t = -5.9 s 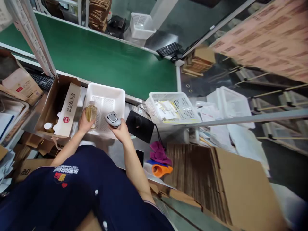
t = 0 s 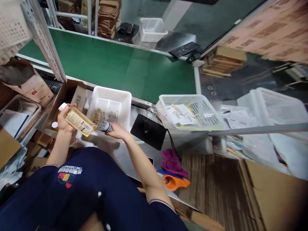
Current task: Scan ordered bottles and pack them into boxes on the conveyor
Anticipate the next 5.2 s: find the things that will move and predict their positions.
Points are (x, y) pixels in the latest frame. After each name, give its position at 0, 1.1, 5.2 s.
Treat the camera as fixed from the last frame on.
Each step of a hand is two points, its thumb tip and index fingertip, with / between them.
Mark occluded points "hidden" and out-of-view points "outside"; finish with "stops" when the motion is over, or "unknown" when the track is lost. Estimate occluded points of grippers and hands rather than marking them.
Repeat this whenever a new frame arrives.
gray handheld barcode scanner: (104, 126) (127, 149) (121, 142)
yellow drink bottle with white cap: (78, 121) hidden (119, 122)
right hand: (106, 134)/(104, 129) (119, 152)/(122, 149) (116, 146)/(118, 143)

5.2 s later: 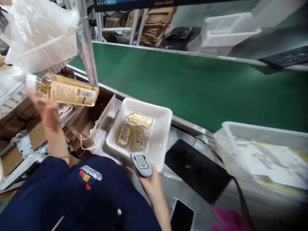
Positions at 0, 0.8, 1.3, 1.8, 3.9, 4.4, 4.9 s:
gray handheld barcode scanner: (141, 164) (155, 181) (147, 171) (151, 178) (141, 169) (138, 166) (124, 144)
right hand: (134, 166)/(138, 163) (140, 178)/(146, 174) (135, 170)/(141, 167) (138, 175)/(142, 172) (133, 169)/(138, 163) (132, 168)/(136, 164) (125, 154)/(124, 139)

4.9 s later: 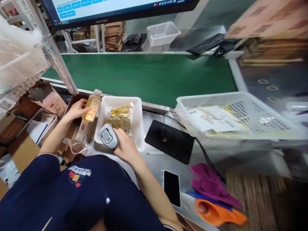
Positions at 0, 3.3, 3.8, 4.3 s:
yellow drink bottle with white cap: (92, 107) (114, 129) stops
left hand: (92, 108)/(89, 104) (95, 122)/(97, 122) (81, 138)/(81, 135) (40, 115)/(44, 94)

